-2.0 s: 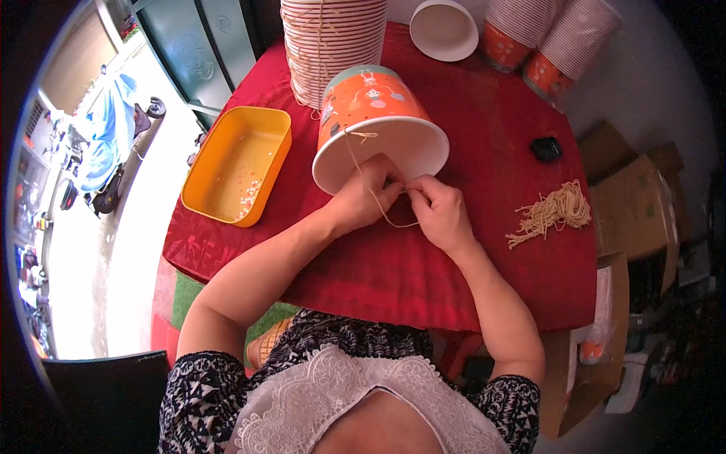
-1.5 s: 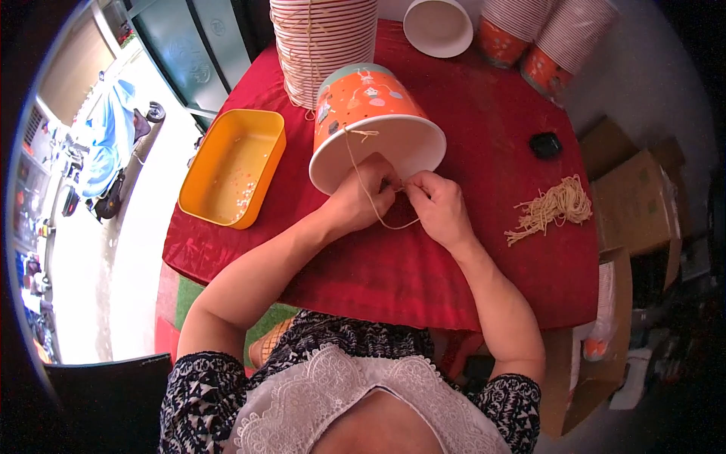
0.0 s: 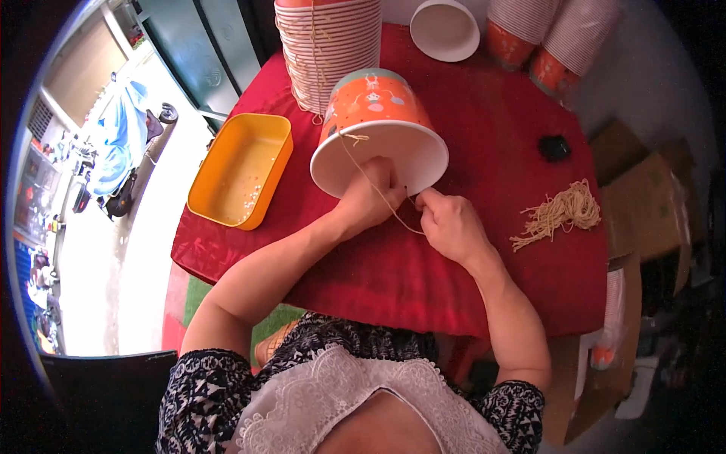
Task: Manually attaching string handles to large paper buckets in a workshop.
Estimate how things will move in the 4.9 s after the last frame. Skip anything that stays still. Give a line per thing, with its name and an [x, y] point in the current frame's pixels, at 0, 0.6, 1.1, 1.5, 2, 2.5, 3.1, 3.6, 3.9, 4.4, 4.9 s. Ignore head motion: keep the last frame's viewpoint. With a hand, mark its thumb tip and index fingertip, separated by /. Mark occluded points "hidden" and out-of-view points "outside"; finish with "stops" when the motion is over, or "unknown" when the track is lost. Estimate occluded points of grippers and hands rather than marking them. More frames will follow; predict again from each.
orange paper bucket with skeleton print: [377, 129] [382, 129] [418, 101] [401, 140] [209, 62] [157, 34] outside outside outside outside outside
knotted beige string handle: [388, 204] [384, 201] [421, 194] [393, 237] hidden hidden [248, 19] outside outside outside [315, 14]
left hand: [400, 182]/[391, 185] [403, 183]/[396, 185] [320, 177]/[306, 205] [371, 165]/[356, 101] [174, 98]/[164, 81] [172, 26]/[131, 48] outside outside outside outside outside
right hand: [429, 206]/[423, 201] [429, 171]/[427, 188] [461, 156]/[446, 173] [452, 172]/[451, 152] [448, 171]/[437, 157] [444, 173]/[433, 168] [442, 179]/[436, 174] [438, 183]/[432, 181] [435, 185]/[430, 184] stops

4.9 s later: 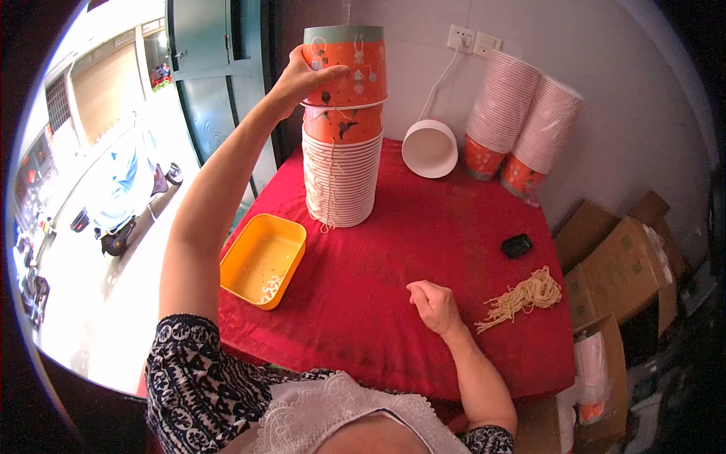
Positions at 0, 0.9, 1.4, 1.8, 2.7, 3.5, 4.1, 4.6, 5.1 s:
orange paper bucket with skeleton print: [345, 68] [345, 83] [347, 92] stops
knotted beige string handle: [332, 142] [331, 154] [334, 159] [334, 162] [334, 162] [334, 162] hidden hidden hidden
left hand: [347, 70]/[316, 50] [345, 90]/[318, 64] [348, 103]/[318, 71] [349, 107]/[317, 72] [395, 56]/[384, 55] [373, 71]/[375, 90] [424, 142]/[418, 136] [412, 163]/[406, 150] [417, 154]/[410, 142]

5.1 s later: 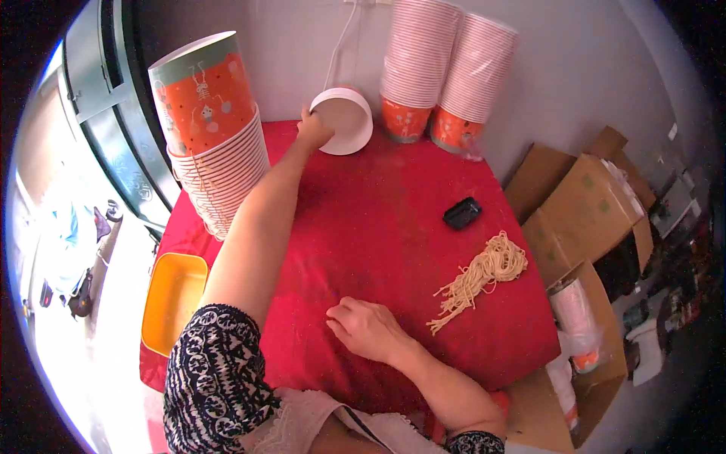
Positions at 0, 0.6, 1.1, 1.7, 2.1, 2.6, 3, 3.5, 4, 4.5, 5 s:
short nested stack of paper buckets: [341, 120] [359, 151] [340, 204] [315, 202] stops
left hand: [331, 130]/[322, 118] [340, 163]/[334, 160] [321, 231]/[302, 203] [308, 276]/[297, 256] [310, 284]/[302, 270] [311, 289]/[304, 276] [309, 290]/[304, 276] [310, 289]/[306, 278] [295, 252]/[287, 253] [279, 222]/[267, 227] [281, 226]/[277, 221]
right hand: [332, 322]/[335, 315] [334, 315]/[335, 310] [363, 272]/[374, 285] [369, 263]/[372, 249] [366, 266]/[367, 258] [364, 269]/[364, 266] [363, 270]/[363, 269] [364, 271]/[365, 272] [377, 256]/[379, 255] [359, 229]/[374, 227] [370, 228]/[376, 226]

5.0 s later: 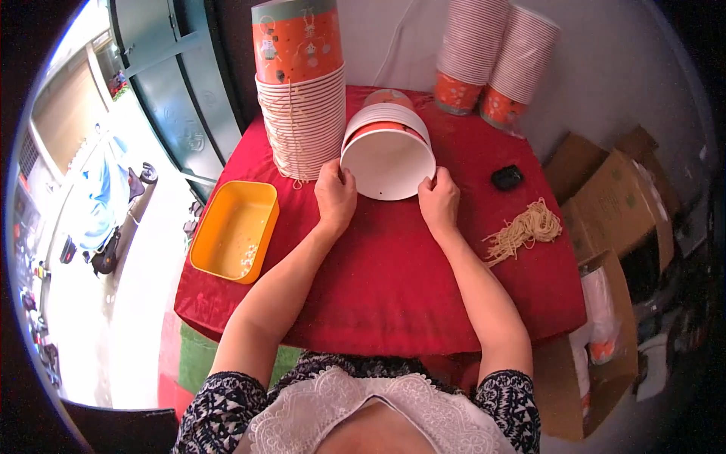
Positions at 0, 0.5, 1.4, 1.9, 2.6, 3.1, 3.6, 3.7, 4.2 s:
orange paper bucket with crane print: [387, 161] [396, 171] [360, 218] stops
beige piece of string: hidden hidden hidden hidden [482, 275] [477, 280] [471, 283] [462, 291] [450, 311]
left hand: [346, 167]/[342, 163] [346, 181]/[342, 159] [305, 207]/[295, 177] [306, 272]/[300, 234] [427, 307]/[426, 307] [468, 287]/[466, 298] [444, 300]/[440, 312] [421, 311]/[415, 322] [379, 336]/[371, 338]
right hand: [427, 177]/[432, 176] [437, 201]/[437, 174] [498, 239]/[490, 240] [519, 256]/[522, 255] [465, 293]/[468, 292] [488, 290]/[489, 292] [525, 227]/[525, 221] [531, 220]/[531, 214] [512, 219]/[512, 204]

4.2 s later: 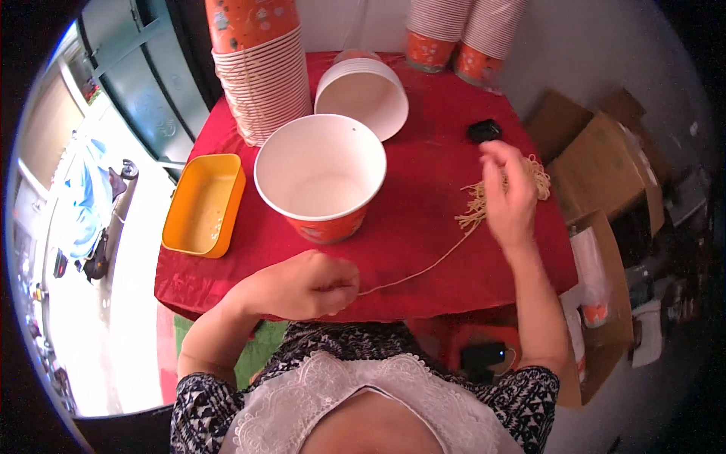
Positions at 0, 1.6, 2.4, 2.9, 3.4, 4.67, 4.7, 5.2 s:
orange paper bucket with crane print: [320, 176] [328, 175] [343, 193] [343, 193] [343, 193] [334, 190] stops
beige piece of string: [427, 270] [445, 253] [448, 259] [447, 268] [441, 266] [442, 256] [443, 256] [450, 249]
left hand: [349, 301]/[343, 304] [270, 202]/[281, 185] [380, 277]/[338, 261] [362, 275]/[349, 269] [342, 269]/[343, 263] [350, 243]/[367, 232] [351, 244]/[364, 236] [351, 252]/[344, 249]
right hand: [491, 169]/[490, 153] [382, 267]/[381, 270] [393, 272]/[394, 268] [378, 284]/[378, 281] [369, 286]/[375, 281] [364, 255]/[372, 256] [363, 255]/[371, 255] [391, 230]/[377, 270]

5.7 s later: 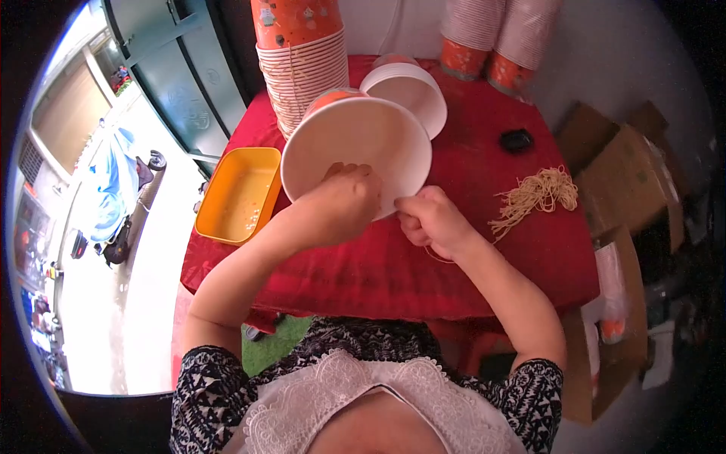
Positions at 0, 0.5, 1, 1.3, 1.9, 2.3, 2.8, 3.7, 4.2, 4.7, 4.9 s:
beige piece of string: [440, 259] [455, 261] [487, 250] [488, 249] [400, 211] [392, 215] [392, 275] stops
left hand: [371, 209]/[367, 204] [370, 200]/[368, 195] [374, 208]/[370, 203] [388, 204]/[382, 203] [388, 215]/[386, 213] [392, 209]/[387, 206] [393, 206]/[389, 207] [393, 203]/[390, 205] [388, 209]/[385, 207] [385, 204]/[389, 197] [384, 201]/[388, 190]
right hand: [398, 205]/[418, 220] [401, 200]/[413, 205] [402, 212]/[400, 208] [401, 211]/[400, 205] [407, 206]/[408, 206] [396, 223]/[395, 224] [406, 203]/[404, 195] [403, 199]/[402, 200] [405, 197]/[403, 195] [401, 197]/[398, 189] [404, 194]/[399, 187]

